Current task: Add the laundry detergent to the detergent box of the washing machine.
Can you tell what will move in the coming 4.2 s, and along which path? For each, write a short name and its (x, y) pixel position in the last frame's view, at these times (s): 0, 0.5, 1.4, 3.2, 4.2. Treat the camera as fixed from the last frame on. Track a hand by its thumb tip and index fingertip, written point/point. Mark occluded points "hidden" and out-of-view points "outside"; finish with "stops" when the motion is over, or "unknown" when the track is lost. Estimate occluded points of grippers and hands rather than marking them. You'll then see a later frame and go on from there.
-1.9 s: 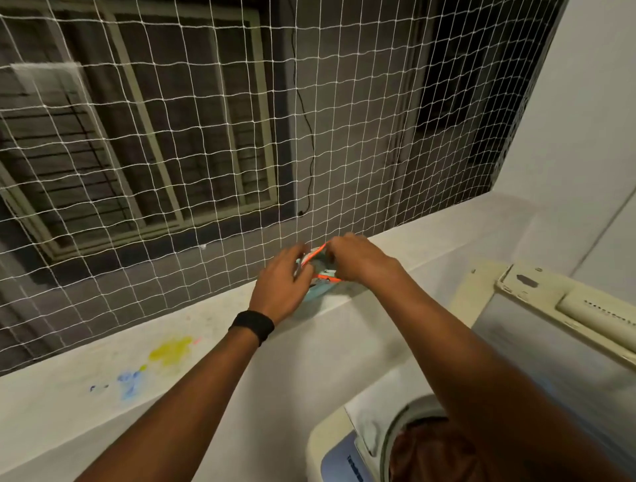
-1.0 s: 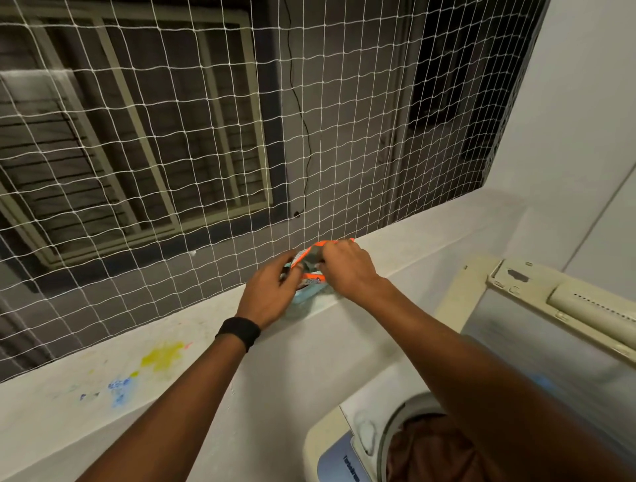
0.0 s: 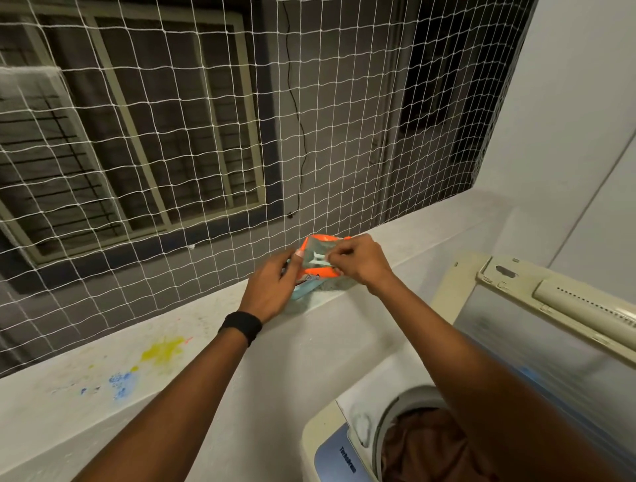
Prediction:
mint green plastic scoop: (320, 259) (352, 252) (573, 422) (509, 443) (514, 447)
white detergent drawer: hidden hidden (503, 424) (499, 440) (499, 444)
left hand: (299, 251)/(304, 252) (337, 234)/(337, 230) (492, 415)/(494, 420) (492, 468)/(502, 464) (481, 453)/(487, 448)
right hand: (332, 258)/(328, 258) (379, 262)/(374, 261) (605, 462)/(599, 460) (536, 466)/(533, 462) outside/(540, 470)

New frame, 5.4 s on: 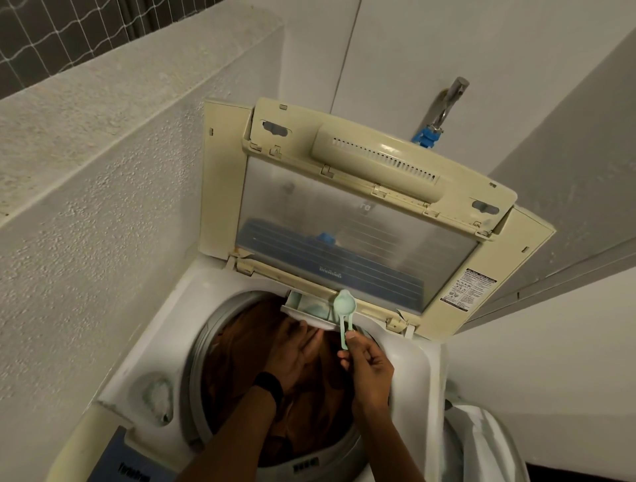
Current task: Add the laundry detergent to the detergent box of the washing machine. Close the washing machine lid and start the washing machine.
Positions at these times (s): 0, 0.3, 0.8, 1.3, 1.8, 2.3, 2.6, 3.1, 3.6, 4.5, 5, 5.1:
mint green plastic scoop: (344, 307) (343, 304) (351, 302) (286, 271) outside outside hidden hidden hidden hidden hidden hidden
washing machine lid with window: (355, 227) (355, 227) (355, 227) (355, 227) (355, 227) (355, 227) (355, 227) (355, 227) (355, 227) (349, 241) (298, 343) (288, 357)
left hand: (306, 323)/(308, 314) (310, 314)/(311, 311) (313, 310)/(315, 316) (247, 299)/(242, 299) outside outside outside unknown
right hand: (351, 340)/(350, 334) (350, 337)/(348, 332) (359, 334)/(356, 328) (298, 315)/(291, 307) outside outside outside outside (168, 165)/(150, 152) (383, 201)/(420, 159) (329, 433)/(337, 379) outside/(324, 450)

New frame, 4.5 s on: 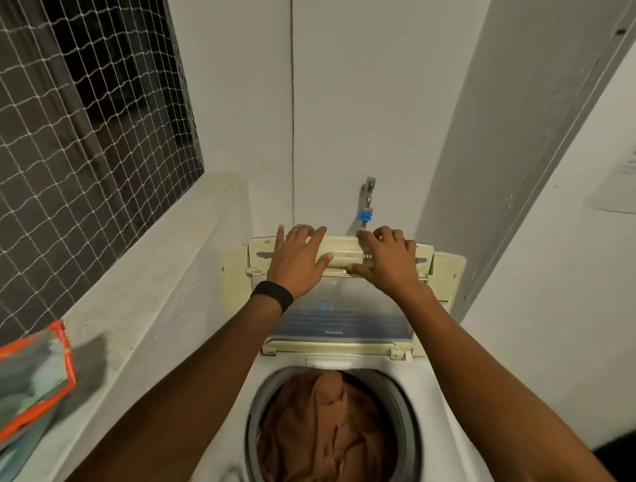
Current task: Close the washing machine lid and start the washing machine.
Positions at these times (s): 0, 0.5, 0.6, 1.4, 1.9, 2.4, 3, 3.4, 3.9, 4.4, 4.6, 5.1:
washing machine lid with window: (338, 298) (328, 372) (325, 385) (330, 414) (334, 421) stops
left hand: (328, 253)/(322, 230) (342, 367)/(321, 378) (340, 423)/(314, 420) outside outside outside outside outside outside outside outside outside
right hand: (349, 267)/(360, 237) (369, 418)/(361, 383) (363, 464)/(370, 432) outside outside outside outside outside outside outside outside outside

